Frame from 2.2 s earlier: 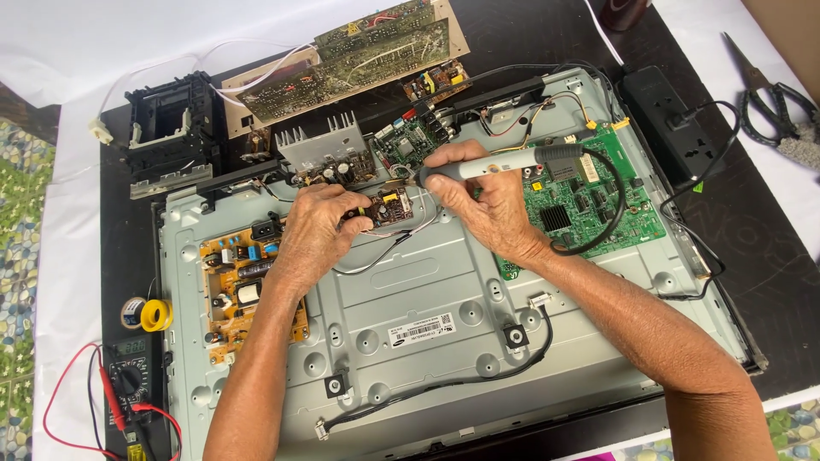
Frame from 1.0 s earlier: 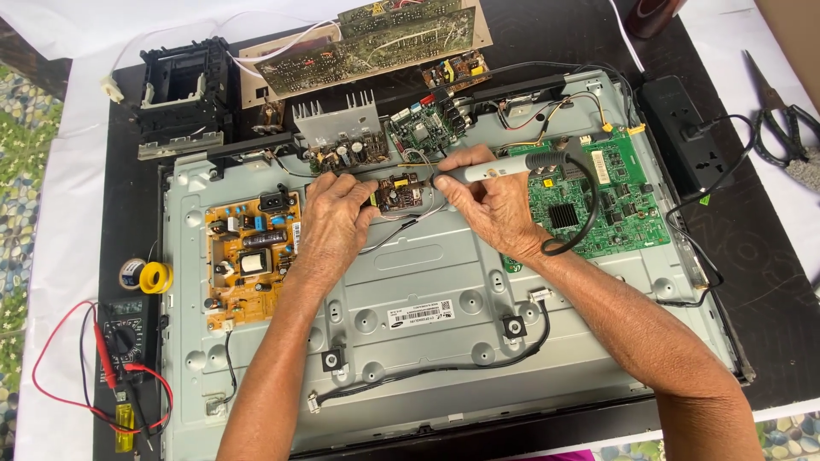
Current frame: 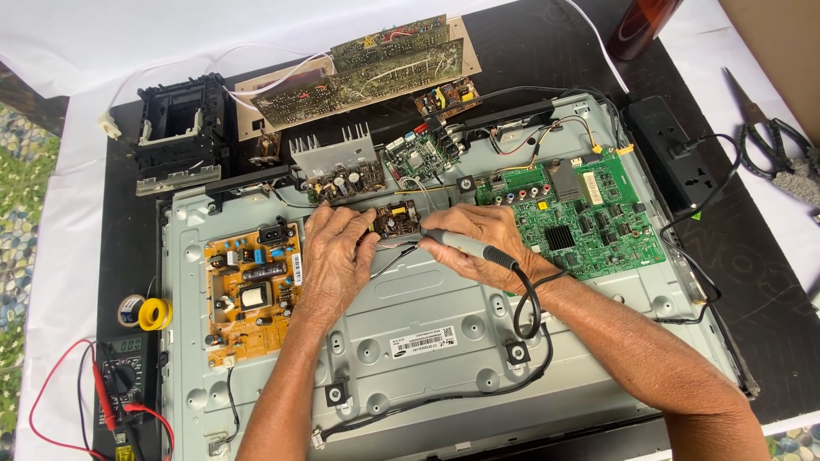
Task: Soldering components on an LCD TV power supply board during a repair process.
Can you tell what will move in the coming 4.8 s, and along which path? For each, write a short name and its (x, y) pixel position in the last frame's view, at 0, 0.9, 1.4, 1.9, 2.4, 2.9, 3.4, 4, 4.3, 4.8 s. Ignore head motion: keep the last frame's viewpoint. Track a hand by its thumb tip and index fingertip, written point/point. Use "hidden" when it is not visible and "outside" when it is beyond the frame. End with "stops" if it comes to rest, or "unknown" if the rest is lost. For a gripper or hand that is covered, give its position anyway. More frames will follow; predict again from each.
grey soldering iron: (461, 243) (475, 228) (484, 220) (486, 209) (485, 213) (490, 211) (490, 208) (494, 207) stops
right hand: (419, 235)/(420, 222) (427, 222)/(433, 212) (431, 216)/(438, 205) (433, 214)/(441, 202) (430, 218)/(437, 204) (434, 216)/(440, 202) (437, 212)/(442, 200) (441, 209)/(445, 197) stops

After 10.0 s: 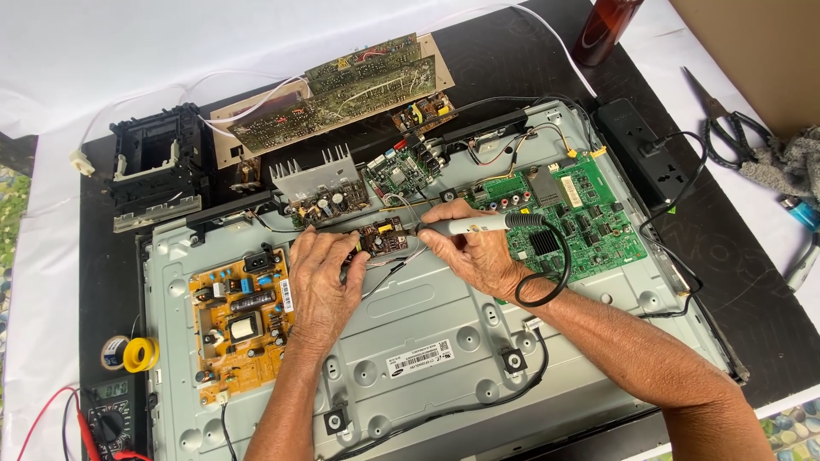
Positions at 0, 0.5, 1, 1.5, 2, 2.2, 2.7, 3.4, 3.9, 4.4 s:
grey soldering iron: (474, 224) (475, 226) (472, 225) (430, 210) (428, 209) (430, 206) (434, 203) (432, 214) stops
right hand: (418, 230)/(425, 216) (418, 229)/(424, 216) (415, 231)/(420, 215) (384, 220)/(384, 204) (386, 219)/(387, 206) (388, 217)/(390, 204) (389, 215)/(393, 203) (387, 220)/(390, 207) stops

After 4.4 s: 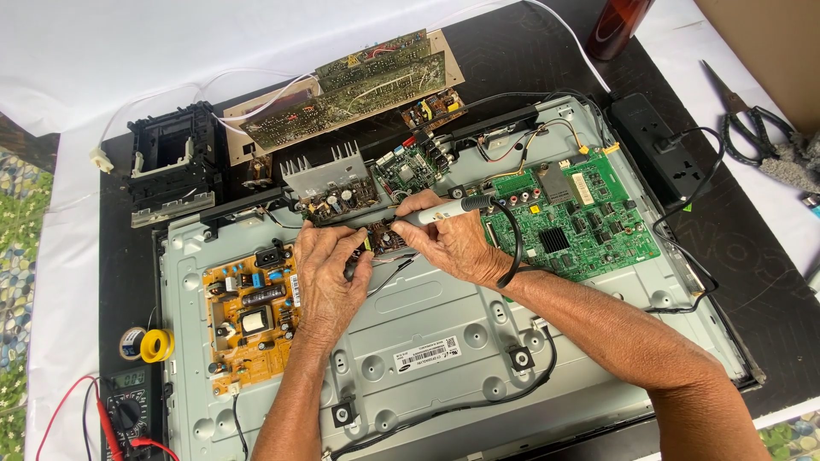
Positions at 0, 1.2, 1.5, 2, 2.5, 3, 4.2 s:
grey soldering iron: (438, 211) (446, 229) (451, 221) (458, 208) (469, 213) (472, 212) (473, 207)
right hand: (395, 221)/(400, 208) (401, 236)/(405, 229) (406, 231)/(409, 229) (412, 217)/(415, 214) (424, 221)/(424, 214) (426, 220)/(424, 210) (425, 221)/(428, 208)

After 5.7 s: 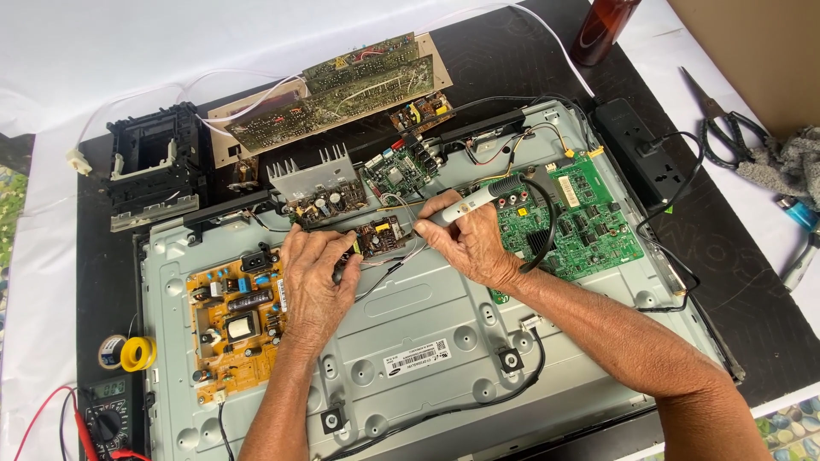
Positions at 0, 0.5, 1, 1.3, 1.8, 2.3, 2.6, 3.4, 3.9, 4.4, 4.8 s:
grey soldering iron: (463, 207) (467, 209) (464, 214) (463, 212) (464, 213) (469, 218) (467, 218) (465, 219) (462, 227) (467, 222) (465, 220)
right hand: (419, 217)/(420, 208) (421, 217)/(421, 212) (415, 224)/(418, 216) (413, 225)/(416, 215) (415, 226)/(419, 217) (419, 226)/(422, 212) (416, 227)/(421, 212) (414, 230)/(421, 215) (411, 235)/(417, 217) (413, 232)/(417, 215) (411, 225)/(416, 210)

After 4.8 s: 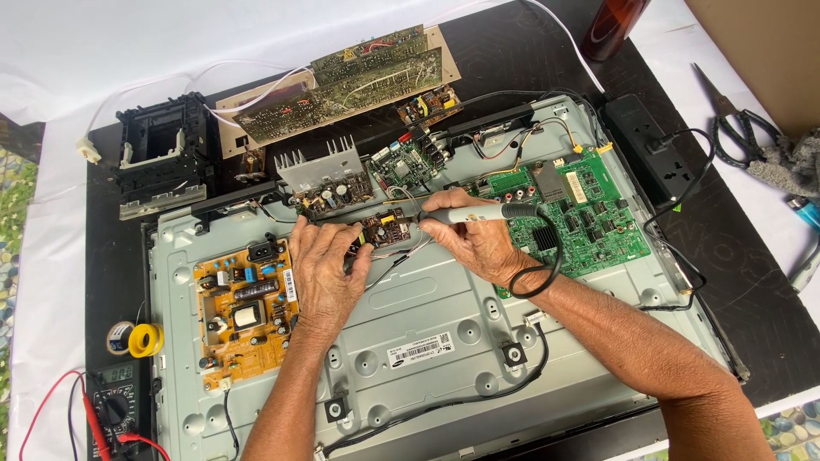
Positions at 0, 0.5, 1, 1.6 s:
grey soldering iron: (473, 214) (473, 212) (474, 214) (434, 208)
right hand: (419, 218)/(424, 204) (419, 219)/(425, 204) (419, 220)/(425, 202) (391, 223)/(397, 204)

